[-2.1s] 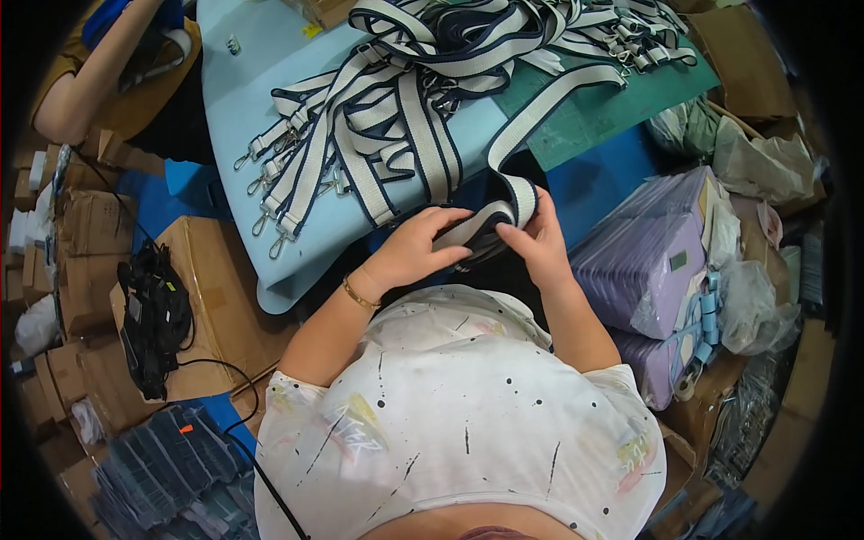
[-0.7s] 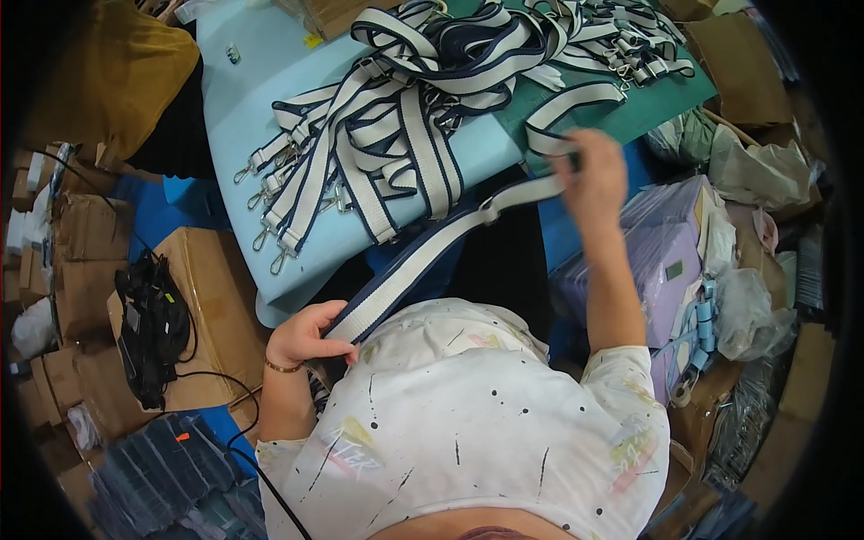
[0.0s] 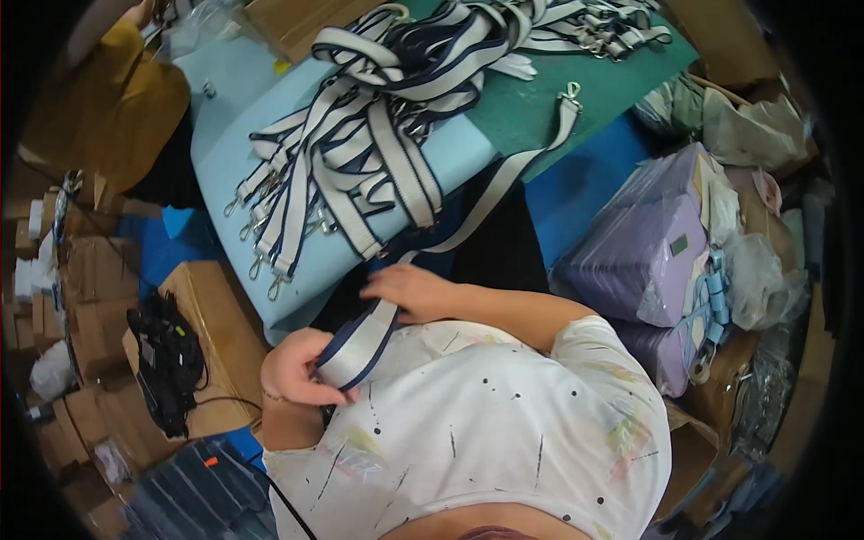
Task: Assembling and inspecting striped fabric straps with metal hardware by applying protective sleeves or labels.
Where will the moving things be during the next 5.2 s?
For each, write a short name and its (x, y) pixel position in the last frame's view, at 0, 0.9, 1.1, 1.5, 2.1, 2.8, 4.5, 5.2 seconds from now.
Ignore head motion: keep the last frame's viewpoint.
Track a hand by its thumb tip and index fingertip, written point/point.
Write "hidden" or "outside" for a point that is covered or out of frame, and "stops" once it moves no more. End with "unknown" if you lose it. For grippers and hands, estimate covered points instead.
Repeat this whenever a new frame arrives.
white and navy striped strap with metal clasps: (425, 252) (421, 285) (425, 282) (439, 271) (456, 254) (468, 223) (420, 303) (461, 280)
left hand: (341, 404)/(353, 376) (321, 364)/(308, 340) (315, 364)/(305, 336) (322, 364)/(319, 336) (330, 383)/(329, 367) (359, 353)/(355, 350) (397, 334)/(414, 306) (331, 376)/(355, 361)
right hand: (397, 318)/(371, 299) (493, 270)/(481, 219) (525, 257)/(514, 200) (536, 235)/(522, 177) (582, 183)/(547, 126) (600, 128)/(552, 85) (424, 341)/(392, 283) (571, 193)/(570, 180)

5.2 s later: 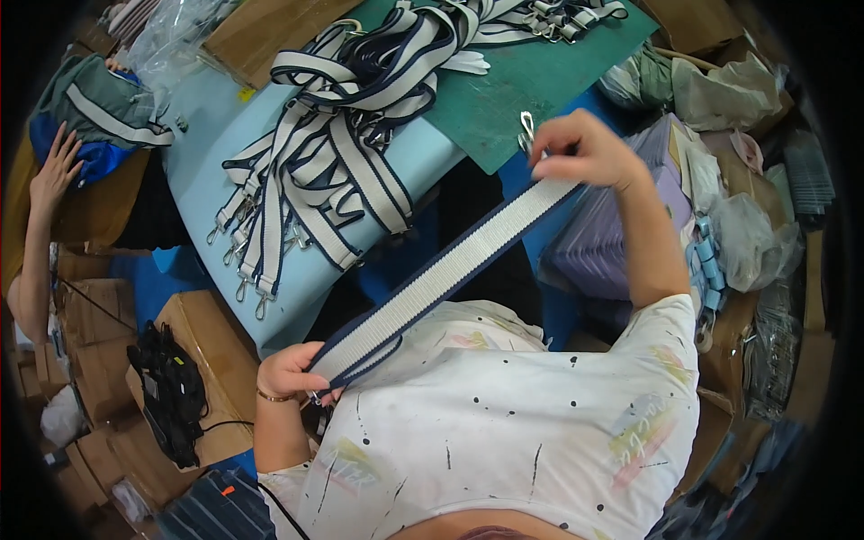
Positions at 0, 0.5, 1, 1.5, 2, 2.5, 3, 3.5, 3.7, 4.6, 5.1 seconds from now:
white and navy striped strap with metal clasps: (439, 277) (423, 179) (399, 218) (385, 214) (375, 207) (385, 171) (392, 171) (381, 185) (375, 191) (373, 180) (377, 181)
left hand: (324, 384)/(346, 368) (357, 292)/(375, 266) (370, 260)/(385, 249) (351, 265)/(365, 250) (345, 222)/(335, 220) (356, 207)/(361, 204) (348, 223)/(332, 204) (347, 250)/(318, 228) (330, 263)/(308, 224) (397, 257)/(362, 234) (345, 224)/(332, 205)
right hand: (538, 178)/(537, 166) (527, 73)/(529, 52) (418, 222)/(387, 207) (411, 205)/(387, 192) (389, 183)/(385, 178) (404, 186)/(361, 162) (407, 190)/(376, 156) (410, 178)/(412, 157) (404, 175)/(413, 159) (392, 171)/(408, 155) (401, 175)/(406, 159)

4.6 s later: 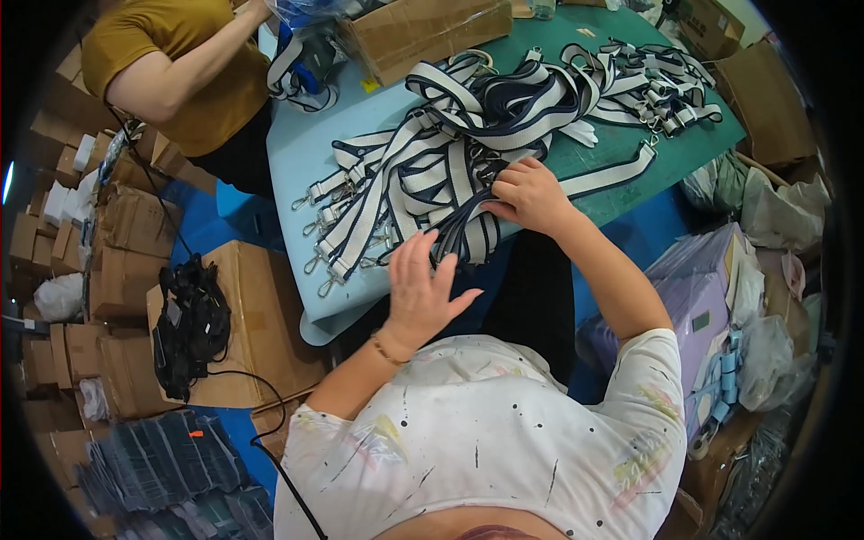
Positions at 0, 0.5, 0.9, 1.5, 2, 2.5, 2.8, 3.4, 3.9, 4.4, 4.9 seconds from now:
left hand: (469, 285)/(448, 254) (430, 240)/(426, 219) (424, 237)/(422, 215) (408, 258)/(396, 236) (407, 269)/(396, 242) (460, 227)/(439, 220) (454, 227)/(435, 223) (446, 240)/(437, 217) (425, 261)/(416, 237) (428, 244)/(403, 241) (426, 236)/(407, 219)

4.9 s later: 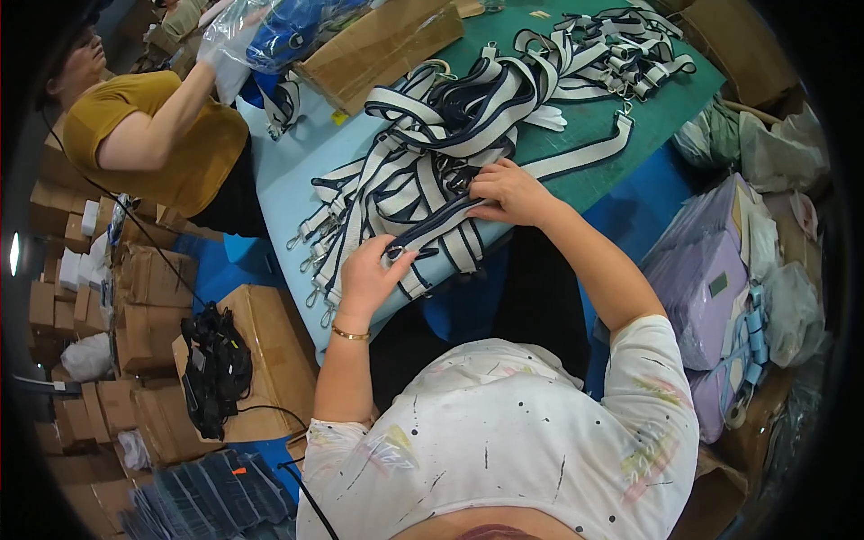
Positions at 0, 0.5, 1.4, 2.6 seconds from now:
white and navy striped strap with metal clasps: (448, 216) (453, 211) (498, 230) (501, 244)
left hand: (411, 254)/(392, 241) (430, 230)/(415, 202) (447, 274)/(455, 266) (461, 306)/(473, 301)
right hand: (471, 214)/(480, 201) (468, 218)/(478, 203) (543, 116)/(544, 113) (598, 190)/(597, 188)

